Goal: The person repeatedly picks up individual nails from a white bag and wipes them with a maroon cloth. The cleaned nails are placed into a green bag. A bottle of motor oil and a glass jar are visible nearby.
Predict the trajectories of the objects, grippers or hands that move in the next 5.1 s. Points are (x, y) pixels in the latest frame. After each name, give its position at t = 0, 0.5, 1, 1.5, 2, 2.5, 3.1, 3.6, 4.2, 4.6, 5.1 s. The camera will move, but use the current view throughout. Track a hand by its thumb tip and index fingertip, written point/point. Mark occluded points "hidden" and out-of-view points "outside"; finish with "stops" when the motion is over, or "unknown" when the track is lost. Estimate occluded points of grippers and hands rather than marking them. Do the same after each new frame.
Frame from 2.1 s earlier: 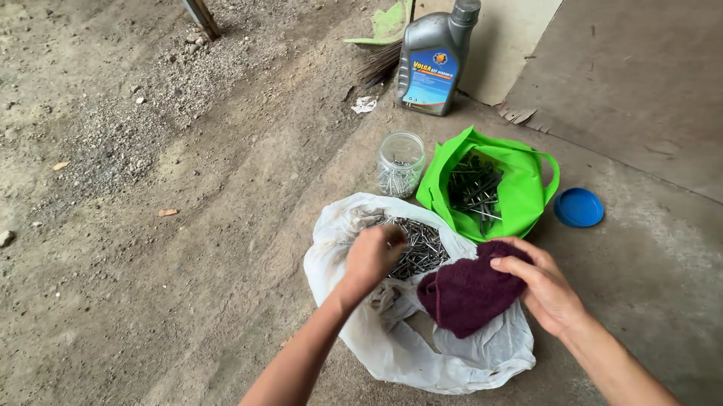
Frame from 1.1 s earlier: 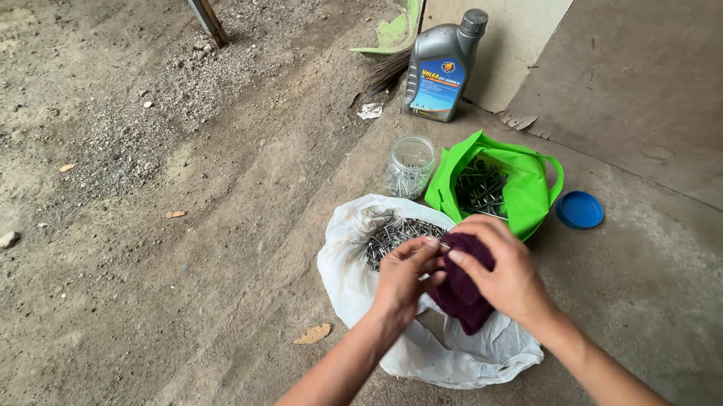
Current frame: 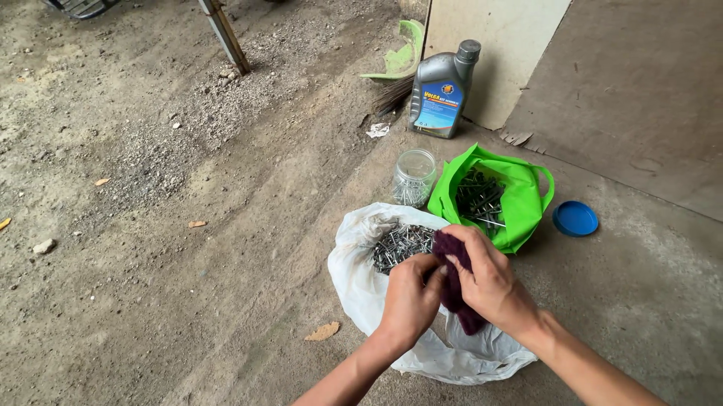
maroon cloth: (455, 280) (466, 273) (466, 273) (472, 282) (464, 279) (464, 279) (478, 274) (475, 279) (490, 278) (492, 277) (487, 273)
metal nail: hidden hidden hidden (409, 248) (443, 262) (438, 243) (450, 251) (457, 259) (398, 198) hidden hidden
left hand: (443, 270)/(443, 266) (440, 266)/(442, 265) (438, 263)/(437, 259) (414, 243)/(409, 242) (442, 266)/(448, 254) (435, 255)/(430, 240) (429, 266)/(434, 261) (443, 283)/(452, 266) (402, 201)/(398, 200) (410, 156)/(402, 143) (410, 247)/(423, 241)
right hand: (452, 260)/(448, 232) (455, 256)/(462, 223) (452, 247)/(459, 218) (461, 256)/(468, 229) (448, 258)/(455, 233) (451, 254)/(455, 228) (467, 242)/(471, 220) (467, 267)/(460, 244) (482, 252)/(482, 238) (485, 250)/(487, 234) (475, 247)/(475, 232)

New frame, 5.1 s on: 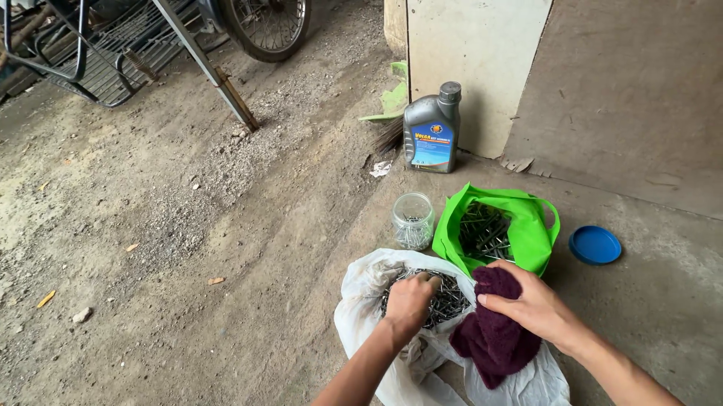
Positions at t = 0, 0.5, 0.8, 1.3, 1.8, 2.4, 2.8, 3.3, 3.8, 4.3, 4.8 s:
maroon cloth: (497, 327) (490, 322) (477, 329) (476, 336) (477, 334) (472, 328) (468, 334) (467, 326) (469, 328) (470, 322) (482, 315)
metal nail: hidden (434, 288) (453, 291) hidden hidden (436, 290) (428, 287) (440, 289) (449, 297) (439, 289) (402, 206)
left hand: (420, 295)/(433, 287) (435, 291)/(435, 285) (457, 298)/(461, 295) (451, 302)/(458, 298) (447, 303)/(455, 299) (437, 297)/(426, 280) (420, 278)/(425, 276) (441, 297)/(451, 293) (442, 298)/(448, 293) (433, 298)/(439, 293) (402, 208)/(403, 204)
right hand: (481, 298)/(482, 281) (469, 290)/(470, 267) (458, 295)/(455, 265) (457, 305)/(449, 272) (456, 299)/(453, 269) (444, 297)/(448, 271) (442, 307)/(441, 280) (445, 294)/(444, 260) (461, 297)/(445, 260) (444, 280)/(449, 256) (476, 272)/(479, 256)

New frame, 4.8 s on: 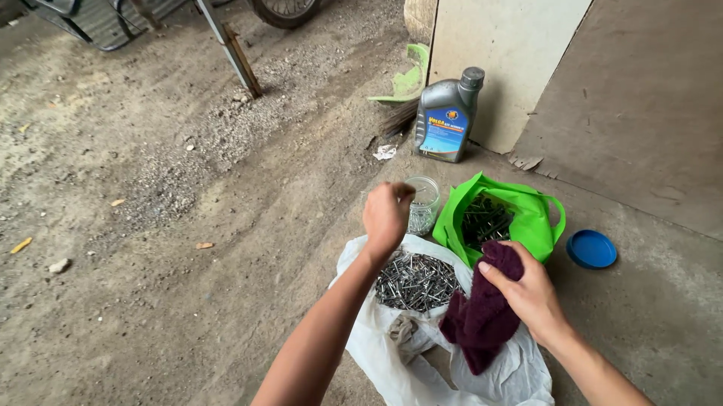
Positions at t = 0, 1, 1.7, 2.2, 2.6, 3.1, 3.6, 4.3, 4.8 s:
maroon cloth: (485, 310) (485, 310) (480, 302) (460, 312) (452, 314) (444, 319) (456, 315) (483, 301) (484, 304)
metal nail: hidden hidden (449, 283) (429, 282) (419, 270) (412, 271) (434, 292) (415, 262) hidden
left hand: (412, 195)/(413, 191) (398, 272)/(400, 264) (443, 290)/(451, 293) (433, 286)/(440, 284) (419, 279)/(419, 276) (405, 272)/(411, 272) (432, 297)/(440, 291) (415, 260)/(415, 257) (411, 210)/(405, 205)
right hand: (483, 266)/(487, 251) (488, 287)/(487, 262) (467, 249)/(481, 229) (438, 275)/(450, 252) (427, 273)/(441, 251) (423, 291)/(429, 269) (429, 270)/(443, 249) (482, 250)/(495, 241) (490, 265)/(497, 254)

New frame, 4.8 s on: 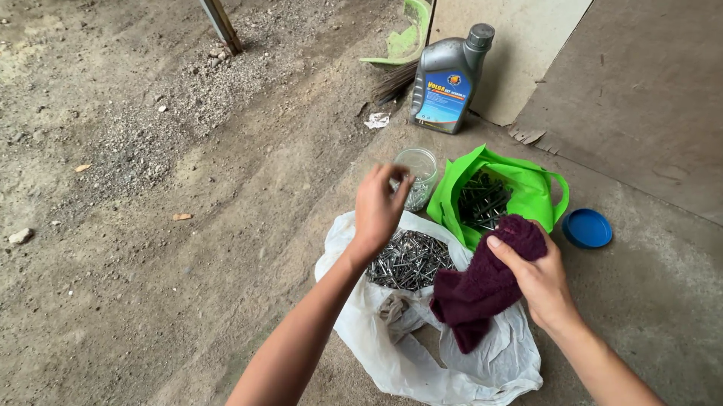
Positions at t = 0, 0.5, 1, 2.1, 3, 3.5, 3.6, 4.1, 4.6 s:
maroon cloth: (486, 282) (475, 294) (465, 283) (480, 296) (493, 293) (486, 305) (489, 305) (495, 303) (495, 301)
metal nail: hidden hidden (444, 254) hidden (467, 287) (476, 264) (481, 266) (470, 283) (463, 277)
left hand: (412, 182)/(405, 176) (411, 242)/(407, 237) (439, 261)/(440, 267) (450, 269)/(453, 272) (458, 299)/(466, 282) (467, 279)/(461, 279) (468, 287)/(460, 282) (461, 290)/(469, 272) (458, 280)/(463, 277)
right hand: (494, 242)/(501, 230) (475, 264)/(477, 250) (456, 251)/(464, 229) (471, 260)/(478, 243) (486, 256)/(482, 242) (480, 275)/(483, 258) (486, 273)/(485, 256) (479, 272)/(480, 265) (488, 290)/(482, 235)

